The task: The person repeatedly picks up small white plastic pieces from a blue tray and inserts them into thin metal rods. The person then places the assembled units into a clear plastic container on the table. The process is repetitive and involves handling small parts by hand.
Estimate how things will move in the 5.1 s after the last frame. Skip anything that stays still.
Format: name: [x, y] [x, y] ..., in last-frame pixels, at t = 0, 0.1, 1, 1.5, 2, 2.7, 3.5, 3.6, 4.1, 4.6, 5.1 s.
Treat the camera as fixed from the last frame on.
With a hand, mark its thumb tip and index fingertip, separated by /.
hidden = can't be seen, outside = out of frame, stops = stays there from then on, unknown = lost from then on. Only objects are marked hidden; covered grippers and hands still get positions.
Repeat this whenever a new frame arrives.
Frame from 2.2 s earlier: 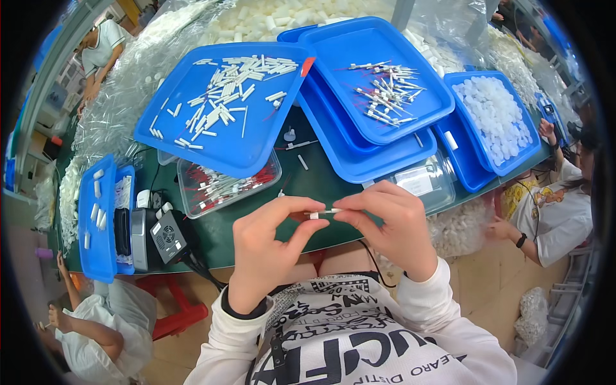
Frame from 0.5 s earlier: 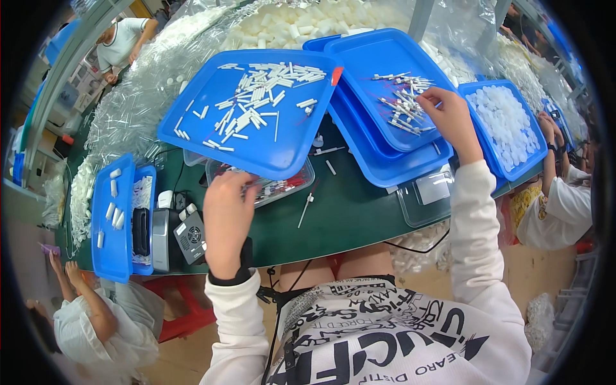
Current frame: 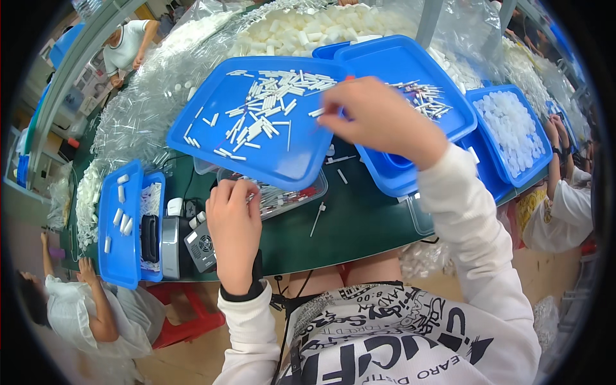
thin rod with red wire: hidden hidden [343, 210] [372, 222] [384, 225] [386, 227] [377, 234] [372, 224] [406, 88] hidden hidden
small white plastic sleeve: hidden hidden [381, 194] [395, 219] [400, 224] [398, 226] [393, 232] [388, 223] hidden hidden hidden
left hand: [253, 197]/[251, 189] [237, 193]/[235, 187] [336, 217]/[345, 198] [361, 227]/[373, 208] [375, 229]/[387, 209] [372, 231]/[374, 223] [365, 236]/[366, 229] [358, 227]/[359, 220] [265, 203]/[263, 198] [271, 207]/[268, 202] [270, 199]/[267, 194]
right hand: [326, 121]/[334, 114] [278, 139]/[280, 132] [377, 199]/[363, 186] [395, 225]/[383, 216] [398, 228]/[387, 221] [398, 230]/[397, 221] [392, 240]/[389, 229] [386, 230]/[383, 221] [415, 98]/[415, 84] [265, 124]/[256, 123] [293, 125]/[289, 116]

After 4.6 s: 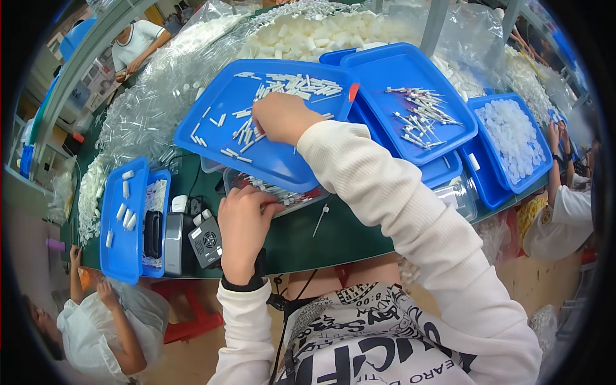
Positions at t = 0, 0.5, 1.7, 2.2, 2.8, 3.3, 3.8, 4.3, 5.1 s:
thin rod with red wire: hidden hidden [295, 227] [351, 218] [385, 228] [383, 228] [380, 230] [370, 224] hidden
small white plastic sleeve: hidden [288, 123] hidden [381, 211] [403, 219] [397, 225] [391, 229] [380, 222] hidden
left hand: [274, 208]/[272, 203] [274, 200]/[271, 195] [308, 234]/[306, 220] [351, 228]/[360, 214] [365, 241]/[381, 229] [376, 237]/[381, 221] [372, 234]/[377, 225] [364, 230]/[369, 216] [278, 205]/[279, 198]
right hand: [271, 127]/[262, 126] [298, 129]/[294, 120] [323, 215]/[315, 204] [385, 217]/[383, 207] [407, 224]/[403, 216] [392, 229]/[393, 222] [394, 232]/[394, 223] [390, 227]/[390, 222] [298, 133]/[295, 127]

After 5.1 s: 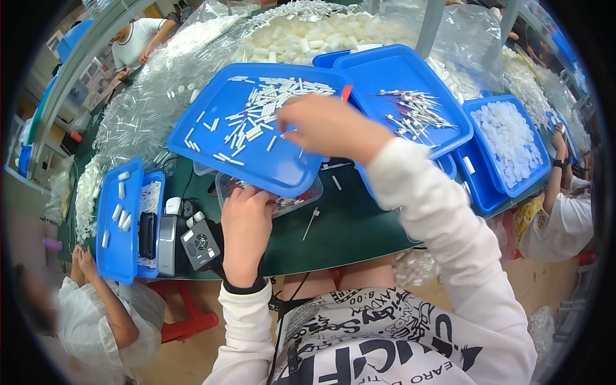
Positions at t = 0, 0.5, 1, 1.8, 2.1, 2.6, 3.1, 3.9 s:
thin rod with red wire: hidden hidden [276, 199] [361, 216] [361, 218] [365, 227] [368, 247] [364, 245]
small white plastic sleeve: hidden [283, 141] [348, 162] [393, 230] [392, 229] [386, 230] [381, 234] [374, 242]
left hand: [270, 207]/[271, 200] [264, 202]/[261, 197] [265, 219]/[270, 203] [360, 222]/[361, 211] [359, 222]/[360, 212] [376, 234]/[371, 217] [370, 251]/[373, 241] [357, 244]/[363, 235]
right hand: [290, 136]/[288, 129] [292, 140]/[291, 132] [348, 175]/[350, 161] [397, 237]/[396, 224] [398, 234]/[398, 222] [392, 237]/[390, 224] [384, 245]/[387, 240] [378, 244]/[380, 238]

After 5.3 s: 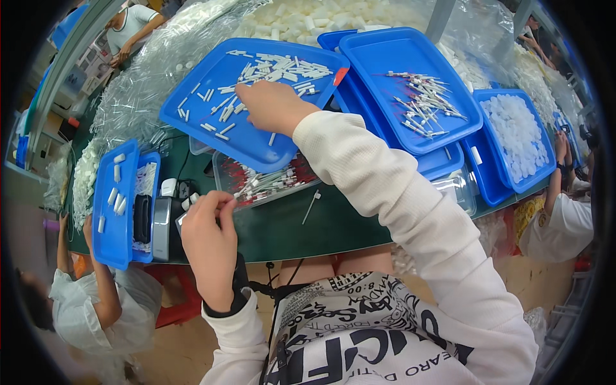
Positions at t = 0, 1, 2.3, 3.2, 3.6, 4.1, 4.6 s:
thin rod with red wire: hidden [327, 215] [366, 227] [359, 210] [358, 217] [366, 220] [371, 220]
small white plastic sleeve: hidden [350, 165] [407, 217] [384, 211] [390, 212] [397, 222] [385, 219]
left hand: [228, 202]/[226, 199] [343, 221]/[332, 211] [376, 230]/[373, 222] [363, 224]/[360, 210] [350, 225]/[354, 211] [354, 225]/[355, 213] [362, 224]/[363, 214]
right hand: [250, 116]/[247, 106] [354, 171]/[351, 160] [404, 217]/[398, 210] [388, 214]/[383, 210] [393, 217]/[386, 207] [398, 223]/[391, 214] [389, 224]/[392, 215]

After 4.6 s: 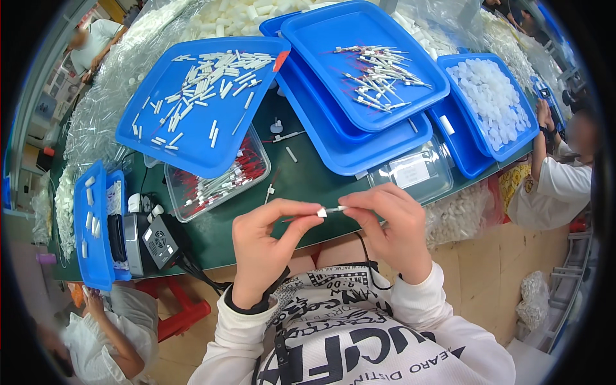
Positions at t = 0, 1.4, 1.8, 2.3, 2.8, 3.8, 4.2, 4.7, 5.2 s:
thin rod with red wire: hidden hidden hidden [203, 168] [280, 205] [316, 209] [316, 216] [314, 222] [294, 210]
small white plastic sleeve: hidden hidden [202, 133] [191, 75] [326, 204] [330, 208] [342, 213] [336, 215] [307, 208]
left hand: [316, 216]/[316, 206] [227, 181]/[224, 175] [230, 180]/[227, 177] [228, 185]/[222, 168] [271, 210]/[261, 193] [303, 212]/[306, 202] [301, 221]/[305, 211] [296, 227]/[299, 220] [284, 216]/[282, 203]
right hand: [347, 213]/[348, 203] [350, 77]/[355, 62] [207, 131]/[199, 127] [201, 84]/[200, 71] [327, 211]/[321, 198] [337, 212]/[338, 202] [341, 215]/[339, 207] [328, 219]/[327, 211] [322, 206]/[319, 194]

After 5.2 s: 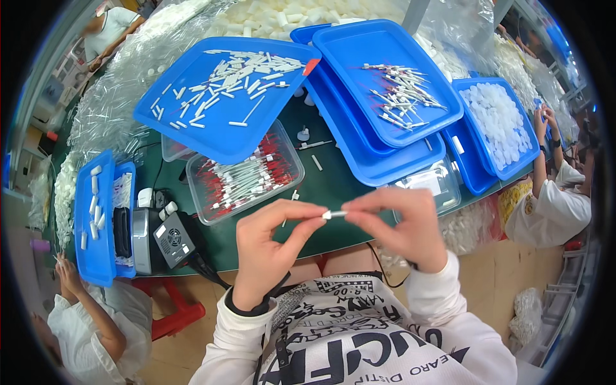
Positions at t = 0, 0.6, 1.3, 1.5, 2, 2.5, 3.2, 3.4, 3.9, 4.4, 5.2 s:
thin rod with red wire: hidden hidden [246, 164] [272, 173] [318, 198] [363, 207] [351, 202] [349, 216] [357, 226] [382, 116] hidden
small white plastic sleeve: hidden hidden [295, 99] [320, 156] [365, 195] [372, 208] [374, 195] [374, 216] [377, 225] hidden hidden
left hand: [317, 220]/[317, 208] [258, 180]/[257, 170] [245, 170]/[240, 167] [254, 166]/[243, 154] [318, 193]/[318, 174] [352, 211]/[358, 204] [329, 215]/[333, 196] [339, 220]/[338, 208] [344, 227]/[348, 220] [261, 177]/[262, 163] [260, 174]/[261, 170]
right hand: [356, 213]/[354, 202] [310, 96]/[311, 84] [298, 109]/[301, 95] [323, 161]/[321, 149] [371, 201]/[365, 187] [381, 211]/[376, 197] [377, 197]/[370, 195] [366, 222]/[370, 207] [366, 238]/[371, 209] [388, 123]/[392, 125] [262, 87]/[259, 84]

